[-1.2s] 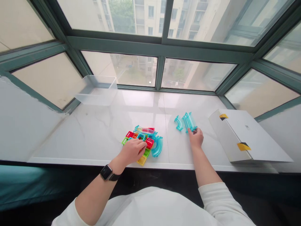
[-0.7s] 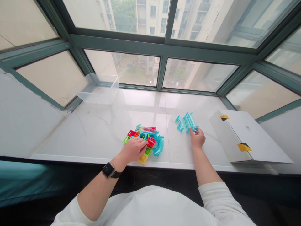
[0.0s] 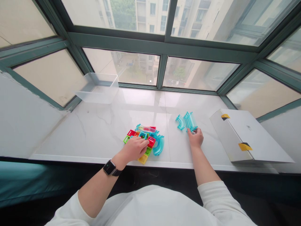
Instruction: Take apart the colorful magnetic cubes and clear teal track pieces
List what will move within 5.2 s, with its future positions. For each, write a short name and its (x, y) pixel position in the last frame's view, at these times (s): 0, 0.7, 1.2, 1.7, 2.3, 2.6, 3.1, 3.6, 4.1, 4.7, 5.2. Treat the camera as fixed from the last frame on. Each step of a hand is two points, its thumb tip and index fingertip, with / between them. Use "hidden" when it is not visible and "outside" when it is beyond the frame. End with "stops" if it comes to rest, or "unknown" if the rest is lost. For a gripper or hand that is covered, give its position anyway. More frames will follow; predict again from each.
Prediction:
clear teal wavy track: (146, 129) (146, 129) (146, 129) (146, 129) (146, 129) (146, 129) (146, 129) (147, 129) (146, 128) (152, 120) (151, 142)
clear teal wavy track: hidden hidden hidden hidden hidden hidden hidden hidden hidden (148, 122) (149, 143)
left hand: (146, 146)/(147, 146) (132, 143)/(133, 137) (132, 143)/(132, 136) (133, 143)/(133, 137) (133, 143)/(133, 137) (133, 142)/(133, 136) (136, 143)/(134, 135) (136, 144)/(134, 135) (135, 143)/(132, 134) (134, 142)/(132, 134) (147, 145)/(145, 134)
right hand: (189, 129)/(194, 130) (189, 128)/(193, 129) (189, 129)/(193, 129) (191, 127)/(196, 126) (191, 127)/(195, 127) (191, 127)/(196, 126) (179, 138)/(178, 136) (155, 135)/(154, 127) (151, 133)/(150, 128) (154, 126)/(155, 124) (153, 149)/(153, 141)

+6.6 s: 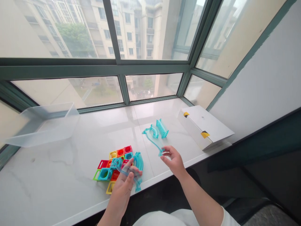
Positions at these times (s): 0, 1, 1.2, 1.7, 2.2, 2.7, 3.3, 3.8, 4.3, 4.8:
clear teal wavy track: (153, 141) (169, 128) stops
clear teal wavy track: (128, 174) (147, 167) (148, 167) (149, 167) (145, 162) (168, 133) (170, 127) stops
left hand: (131, 170)/(133, 159) (144, 167)/(148, 160) (145, 167)/(149, 160) (145, 165)/(148, 159) (148, 165)/(142, 159) (134, 171)/(136, 164) (95, 178)/(98, 174) (99, 177)/(101, 172) stops
right hand: (161, 156)/(162, 149) (170, 133)/(173, 132) (169, 134)/(172, 133) (170, 135)/(174, 132) (151, 179)/(150, 167) (170, 147)/(172, 142) (171, 132)/(174, 131) (170, 133)/(173, 131) (170, 133)/(173, 132) (169, 136)/(174, 131)

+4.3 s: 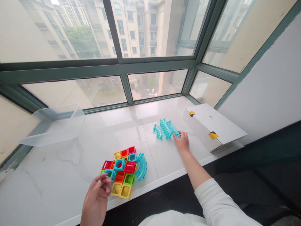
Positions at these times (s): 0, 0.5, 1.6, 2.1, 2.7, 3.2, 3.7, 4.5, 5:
teal magnetic cube: (120, 165) (120, 165) (120, 165) (120, 165) (120, 165) (121, 166) (119, 166) (151, 157) (169, 146)
teal magnetic cube: (110, 175) (110, 175) (110, 175) (110, 175) (110, 175) (110, 175) (97, 178) (106, 180) (111, 180)
left hand: (101, 180)/(105, 175) (101, 180)/(105, 174) (111, 185)/(110, 178) (130, 187)/(133, 181) (115, 177)/(106, 169) (113, 177)/(108, 174) (102, 177)/(96, 176) (111, 181)/(105, 175) (116, 181)/(111, 175)
right hand: (174, 134)/(178, 132) (174, 136)/(179, 131) (147, 165)/(148, 160) (145, 165)/(148, 164) (137, 164)/(135, 158) (121, 171)/(119, 160) (121, 172)/(121, 163) (149, 165)/(151, 153) (167, 149)/(171, 144)

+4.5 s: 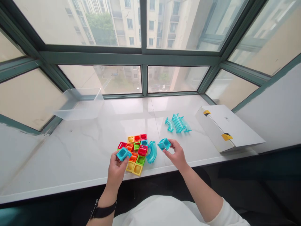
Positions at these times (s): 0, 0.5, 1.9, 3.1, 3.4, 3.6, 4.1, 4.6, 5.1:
teal magnetic cube: (164, 144) (179, 139) (175, 138) stops
teal magnetic cube: (124, 154) (128, 155) (135, 157) (181, 139) (181, 135) (178, 135) stops
left hand: (128, 156)/(122, 151) (133, 157)/(127, 152) (139, 160)/(133, 154) (158, 173)/(159, 162) (157, 174)/(159, 167) (156, 173)/(159, 167) (155, 172)/(158, 167) stops
right hand: (162, 150)/(164, 141) (177, 141)/(181, 138) (174, 141)/(177, 137) (177, 145)/(182, 143) (177, 138)/(182, 138) (175, 138)/(179, 138) stops

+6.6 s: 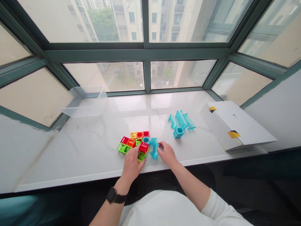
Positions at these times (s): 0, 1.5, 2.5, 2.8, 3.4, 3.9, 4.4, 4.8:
clear teal curved track: (155, 150) (147, 160) (142, 157) (142, 155) (151, 164) (153, 164) (144, 154) (150, 152)
clear teal curved track: (152, 148) (152, 148) (156, 151) (159, 155) (152, 160) (152, 161) (144, 152) (149, 151)
left hand: (144, 157)/(141, 144) (151, 159)/(152, 161) (146, 155)/(146, 156) (147, 157)/(146, 154) (155, 158)/(155, 153) (156, 157)/(157, 157) (142, 149)/(149, 152) (150, 148)/(152, 148)
right hand: (158, 147)/(158, 145) (152, 156)/(151, 158) (160, 146)/(160, 147) (158, 147)/(158, 148) (154, 155)/(155, 154) (154, 155)/(156, 154) (149, 168)/(149, 163) (153, 161)/(150, 158)

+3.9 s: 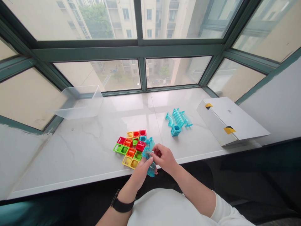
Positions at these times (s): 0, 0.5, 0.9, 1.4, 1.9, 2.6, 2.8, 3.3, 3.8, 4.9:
clear teal curved track: (149, 164) (139, 154) (145, 152) (146, 151) (146, 151) (152, 154) (153, 154) (153, 156) (157, 155) (158, 145)
clear teal curved track: (150, 161) (141, 152) (146, 150) (148, 149) (146, 148) (158, 149) (165, 140) (195, 116) (193, 117) (196, 115)
left hand: (153, 156)/(154, 156) (139, 149)/(146, 152) (147, 147)/(149, 147) (146, 146)/(151, 147) (151, 150)/(150, 146) (159, 150)/(156, 147) (159, 150)/(157, 148) (159, 151)/(157, 150) (163, 150)/(161, 149) (164, 145)/(157, 135)
right hand: (151, 154)/(153, 153) (146, 168)/(147, 162) (150, 160)/(148, 158) (152, 164)/(148, 158) (150, 165)/(150, 158) (165, 157)/(163, 156) (172, 150)/(171, 147) (198, 125)/(197, 123) (196, 124)/(194, 122) (166, 157)/(164, 149)

